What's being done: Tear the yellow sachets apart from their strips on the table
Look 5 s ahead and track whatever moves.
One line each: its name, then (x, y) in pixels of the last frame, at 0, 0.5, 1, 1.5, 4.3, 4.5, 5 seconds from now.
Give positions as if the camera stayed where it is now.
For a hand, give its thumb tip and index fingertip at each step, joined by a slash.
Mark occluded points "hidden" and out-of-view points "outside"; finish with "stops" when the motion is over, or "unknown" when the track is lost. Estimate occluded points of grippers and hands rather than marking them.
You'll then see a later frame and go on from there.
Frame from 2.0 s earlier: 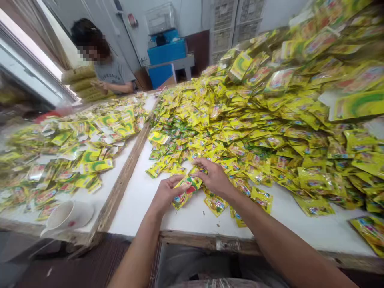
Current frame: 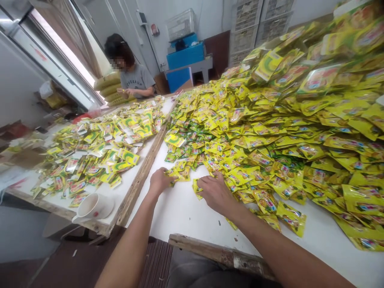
small yellow carton: hidden hidden hidden hidden (182, 127) (187, 164) (183, 187)
bunch of yellow sachets: (198, 187) (199, 185) (208, 187) (227, 164) stops
left hand: (177, 177)/(169, 173) (201, 191)/(195, 180) (203, 182)/(199, 179) (216, 166)/(210, 158) (188, 130)/(183, 129) (193, 162)/(187, 157) (193, 199)/(182, 177)
right hand: (201, 190)/(201, 192) (200, 179)/(204, 180) (215, 176)/(215, 180) (224, 162)/(228, 167) (223, 163)/(224, 168) (222, 164)/(223, 166) (220, 166)/(239, 174)

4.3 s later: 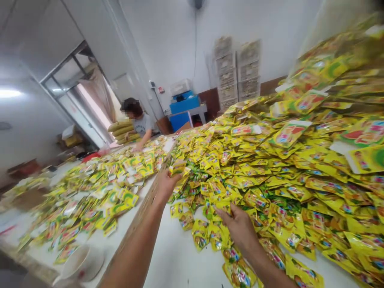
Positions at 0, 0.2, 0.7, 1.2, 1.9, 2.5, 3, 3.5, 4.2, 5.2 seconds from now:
small yellow carton: (178, 168) (182, 206) (180, 233) (186, 237) (197, 253) (193, 258) (189, 256) (133, 211) hidden hidden
bunch of yellow sachets: (223, 208) (220, 207) (220, 207) (216, 206) (207, 221) (203, 232) hidden hidden hidden hidden
left hand: (183, 172)/(179, 169) (187, 204)/(183, 198) (191, 250)/(178, 220) (187, 235)/(188, 229) (195, 245)/(198, 236) (189, 249)/(192, 238) (189, 244)/(192, 235) (140, 205)/(133, 199) (186, 204)/(188, 200) (206, 230)/(202, 220)
right hand: (216, 205)/(219, 210) (214, 206)/(217, 208) (213, 208)/(232, 217) (212, 208)/(213, 206) (204, 221)/(210, 222) (200, 238)/(216, 243) (194, 241)/(193, 227) (212, 217)/(210, 216) (217, 219)/(215, 218) (212, 222)/(217, 222)

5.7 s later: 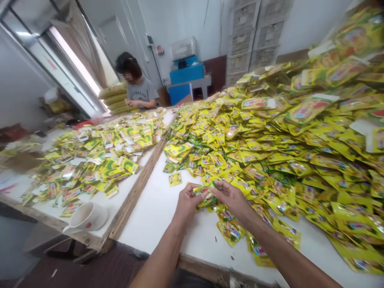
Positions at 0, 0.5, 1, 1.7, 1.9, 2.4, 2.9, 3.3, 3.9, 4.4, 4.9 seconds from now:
small yellow carton: (179, 150) (185, 146) (187, 165) (212, 208) (210, 204) (207, 208) (207, 207) (206, 203) (205, 206) stops
bunch of green and yellow sachets: (205, 195) (214, 190) (226, 179) (223, 185) (220, 185) (218, 189) (217, 190) (213, 184) (211, 189) stops
left hand: (209, 193)/(203, 189) (189, 149)/(181, 141) (191, 157)/(186, 155) (215, 200)/(209, 189) (210, 196)/(207, 187) (212, 200)/(209, 188) (212, 199)/(209, 186) (209, 196)/(206, 182) (209, 198)/(204, 183) (213, 201)/(210, 190) (212, 201)/(206, 187)
right hand: (210, 190)/(210, 187) (209, 189)/(210, 185) (223, 178)/(220, 177) (218, 188)/(222, 185) (218, 184)/(223, 194) (215, 191)/(217, 190) (216, 186)/(219, 185) (214, 186)/(217, 187) (213, 190)/(216, 193) (215, 191)/(217, 187) (214, 191)/(215, 182)

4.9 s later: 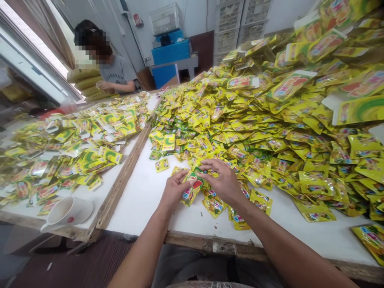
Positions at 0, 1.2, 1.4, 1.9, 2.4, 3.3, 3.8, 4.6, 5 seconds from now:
bunch of green and yellow sachets: hidden hidden hidden hidden hidden hidden (185, 175) (199, 171) (199, 169)
left hand: (198, 183)/(193, 170) (197, 184)/(196, 173) (198, 188)/(198, 175) (196, 185)/(193, 173) (197, 181)/(197, 173) (163, 156)/(154, 151) (184, 174)/(183, 170) (184, 170)/(182, 168) (196, 171)/(192, 169)
right hand: (200, 173)/(200, 164) (204, 171)/(205, 161) (202, 177)/(203, 165) (200, 181)/(200, 165) (197, 181)/(197, 160) (203, 171)/(205, 160) (197, 173)/(196, 162) (200, 172)/(204, 167) (200, 171)/(206, 170)

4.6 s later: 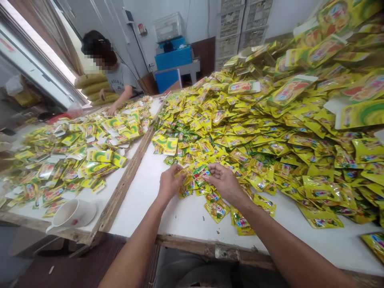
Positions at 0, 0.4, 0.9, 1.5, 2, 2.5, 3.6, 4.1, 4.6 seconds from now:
small yellow carton: (170, 146) (170, 146) (171, 142) (179, 174) (195, 165) (192, 182) (196, 188) (130, 131) hidden
small yellow carton: hidden hidden hidden hidden hidden hidden (162, 141) (162, 141) (170, 149)
bunch of green and yellow sachets: (201, 174) (201, 172) (205, 172) (199, 181) (203, 182) (216, 165) hidden hidden hidden
left hand: (186, 173)/(184, 171) (197, 174)/(194, 173) (183, 144)/(174, 144) (186, 162)/(185, 167) (194, 168)/(192, 167) (194, 176)/(191, 173) (199, 180)/(196, 176) (135, 128)/(123, 128) (175, 157)/(167, 151)
right hand: (202, 175)/(206, 170) (202, 174)/(208, 174) (203, 174)/(206, 178) (199, 183)/(194, 179) (197, 187)/(194, 184) (214, 165)/(218, 167) (200, 177)/(200, 172) (206, 170)/(205, 168) (205, 172)/(204, 173)

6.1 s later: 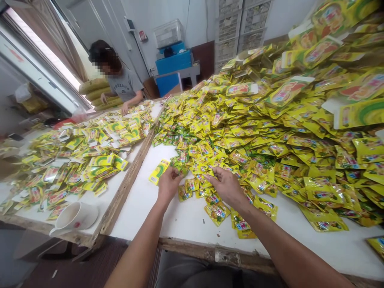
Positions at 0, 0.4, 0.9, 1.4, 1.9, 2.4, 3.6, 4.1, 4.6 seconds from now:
small yellow carton: (159, 171) (159, 171) (159, 171) (172, 178) (192, 198) (193, 195) hidden hidden hidden
bunch of yellow sachets: (206, 175) (197, 180) (202, 178) (209, 172) (206, 176) (203, 177) hidden hidden hidden
left hand: (184, 175)/(178, 174) (194, 184)/(187, 177) (186, 172)/(177, 168) (176, 184)/(174, 177) (196, 202)/(194, 184) (198, 194)/(194, 180) (156, 126)/(150, 124) (187, 117)/(183, 117) (191, 148)/(187, 145)
right hand: (205, 174)/(212, 180) (201, 177)/(206, 180) (202, 178)/(203, 174) (206, 171)/(210, 167) (204, 181)/(204, 172) (203, 177)/(203, 172) (210, 175)/(209, 171) unknown

